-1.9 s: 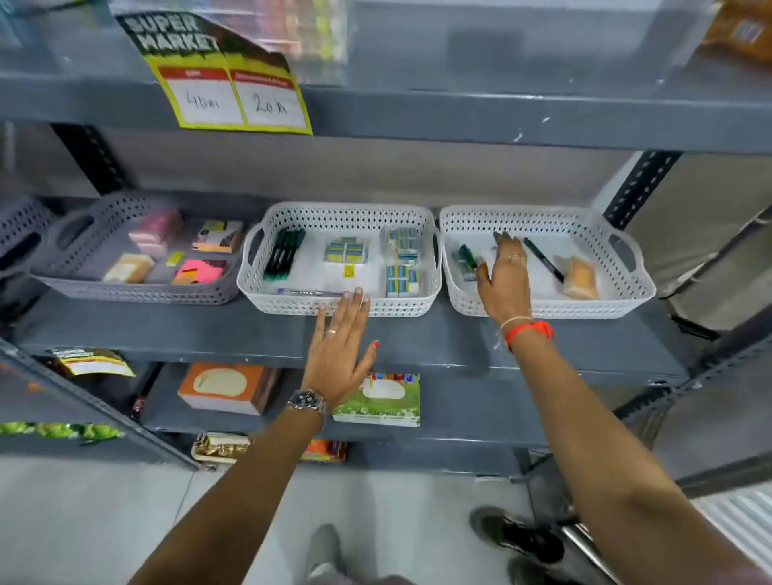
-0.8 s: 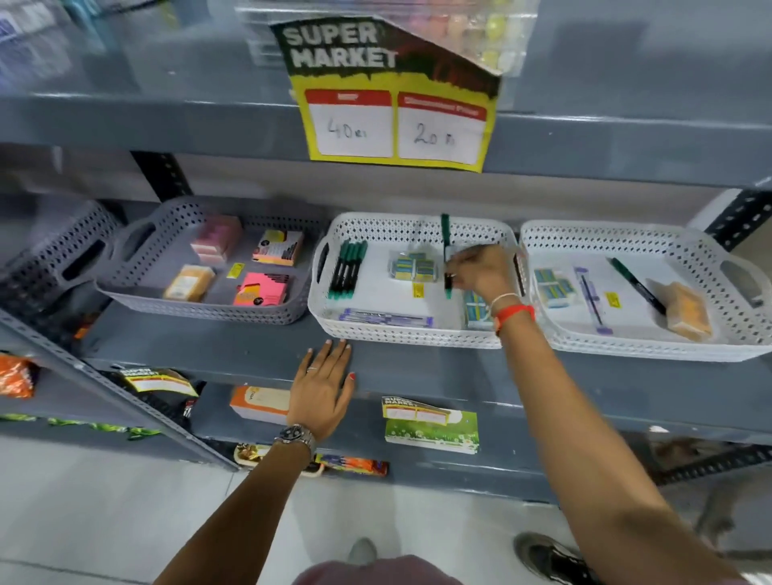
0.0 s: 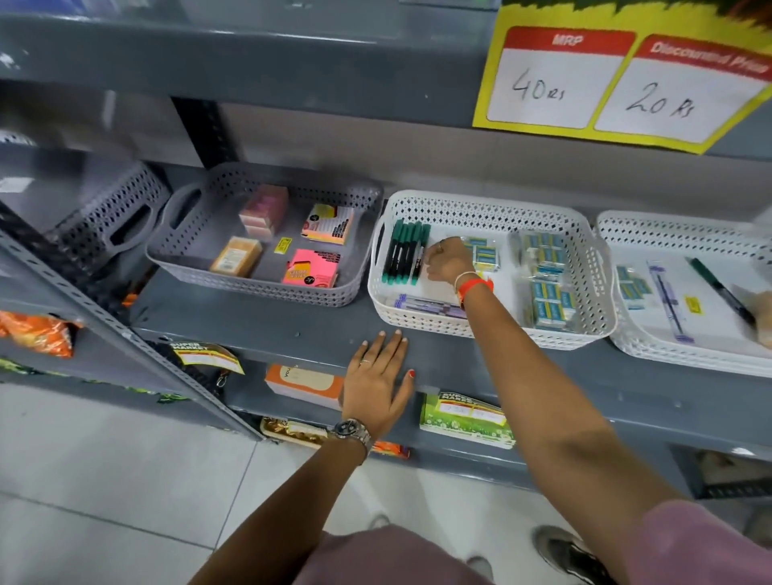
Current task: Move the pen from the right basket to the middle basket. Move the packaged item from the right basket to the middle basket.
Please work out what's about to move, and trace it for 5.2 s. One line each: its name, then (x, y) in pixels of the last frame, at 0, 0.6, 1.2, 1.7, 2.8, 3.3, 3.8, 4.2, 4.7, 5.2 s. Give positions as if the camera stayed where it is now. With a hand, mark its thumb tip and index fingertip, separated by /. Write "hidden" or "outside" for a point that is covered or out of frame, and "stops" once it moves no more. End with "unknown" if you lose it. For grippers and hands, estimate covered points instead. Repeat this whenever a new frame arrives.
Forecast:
green-capped black pen: (724, 292) (724, 292) (696, 281) (578, 221) (420, 252) stops
purple pen in clear wrapper: (669, 303) (669, 303) (669, 303) (669, 303) (669, 303) (669, 303) (675, 297) (620, 225) (445, 297) (445, 307)
left hand: (408, 368)/(402, 345) (486, 377)/(466, 359) (497, 384)/(475, 356) (409, 358)/(382, 345) (384, 357)/(363, 334) (460, 371)/(435, 357) (457, 376)/(440, 355) (409, 366)/(394, 348) (409, 364)/(396, 341) (408, 364)/(396, 339)
right hand: (433, 258)/(422, 263) (693, 280)/(683, 266) (723, 298)/(727, 289) (581, 222)/(584, 216) (505, 235)/(497, 227) (685, 276)/(703, 290) (677, 293)/(686, 289) (615, 233)/(613, 228) (458, 303)/(455, 296) (462, 300)/(449, 298)

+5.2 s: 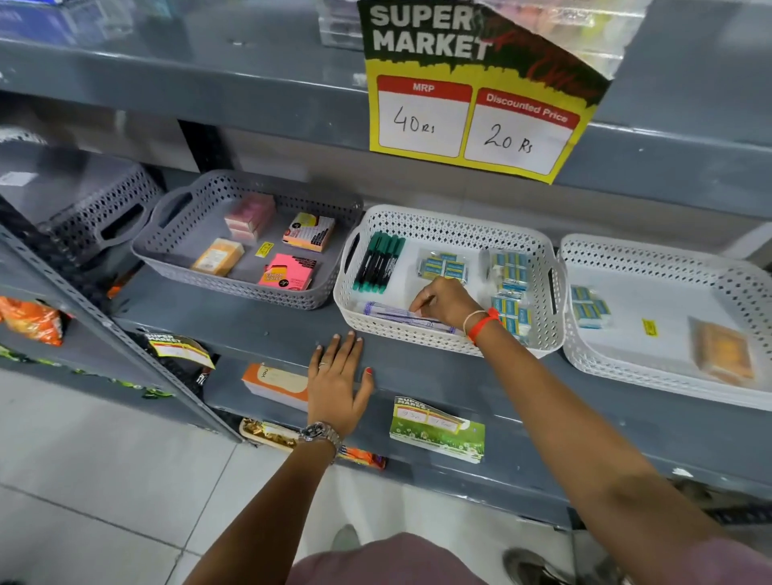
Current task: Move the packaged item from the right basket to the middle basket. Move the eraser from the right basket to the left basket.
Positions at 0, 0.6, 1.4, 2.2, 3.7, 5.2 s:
clear pack of blue-green erasers: (589, 306) (589, 306) (589, 249) (443, 261) stops
orange eraser pack: (724, 351) (724, 351) (724, 351) (724, 351) (714, 329) (220, 237)
left hand: (368, 367)/(360, 344) (369, 369)/(358, 345) (369, 368)/(359, 346) (369, 360)/(361, 346) (450, 386)/(429, 370) (174, 322)/(180, 302)
right hand: (425, 310)/(414, 308) (607, 282)/(602, 275) (576, 255)/(592, 270) (452, 270)/(451, 251) (683, 324)/(720, 318) (184, 249)/(223, 242)

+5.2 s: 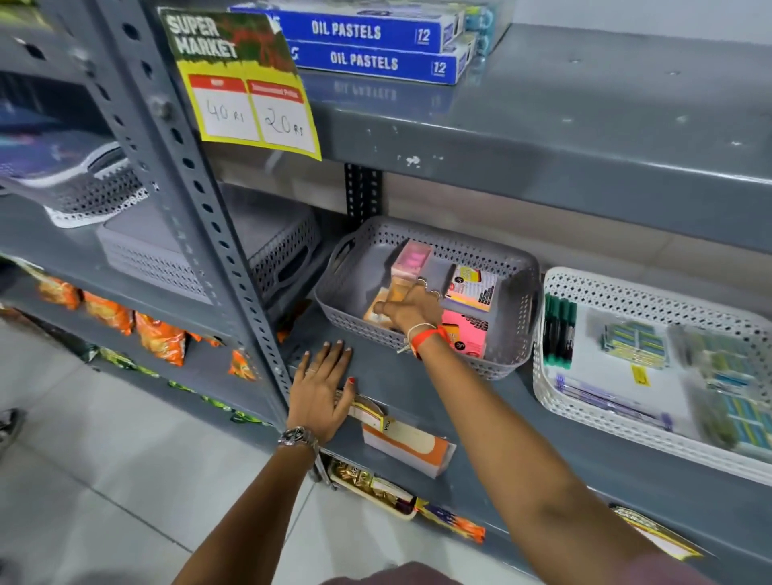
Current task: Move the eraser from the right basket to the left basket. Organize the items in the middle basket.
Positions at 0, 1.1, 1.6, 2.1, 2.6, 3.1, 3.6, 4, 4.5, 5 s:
orange eraser pack: (399, 291) (384, 301) stops
left hand: (351, 378)/(347, 354) (368, 257)/(381, 288) (377, 261)/(376, 283) (381, 230)/(407, 256) (393, 231)/(405, 257) (494, 230)/(493, 249) (551, 262)/(539, 284) (605, 272)/(600, 283) (638, 300)/(612, 322) (622, 299)/(611, 314)
right hand: (373, 304)/(403, 297) (407, 317)/(395, 310) (408, 320)/(400, 328) (435, 253)/(423, 276) (433, 249)/(401, 272) (591, 289)/(575, 288) (578, 336)/(565, 333) (671, 335)/(664, 324) (691, 334)/(664, 341) (691, 338)/(674, 345)

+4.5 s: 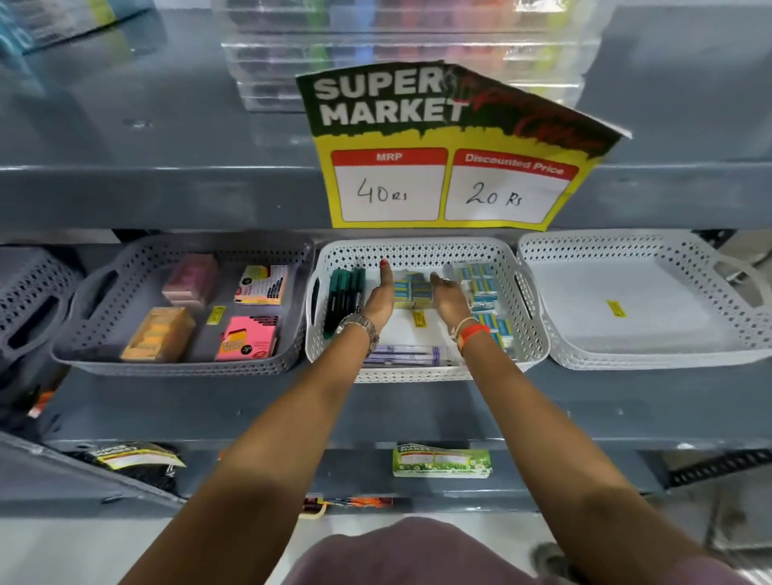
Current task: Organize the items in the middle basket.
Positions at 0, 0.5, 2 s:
left hand: (386, 256)/(390, 279) (374, 259)/(385, 272) (473, 283)/(475, 323)
right hand: (435, 272)/(428, 284) (433, 276)/(434, 284) (500, 308)/(498, 315)

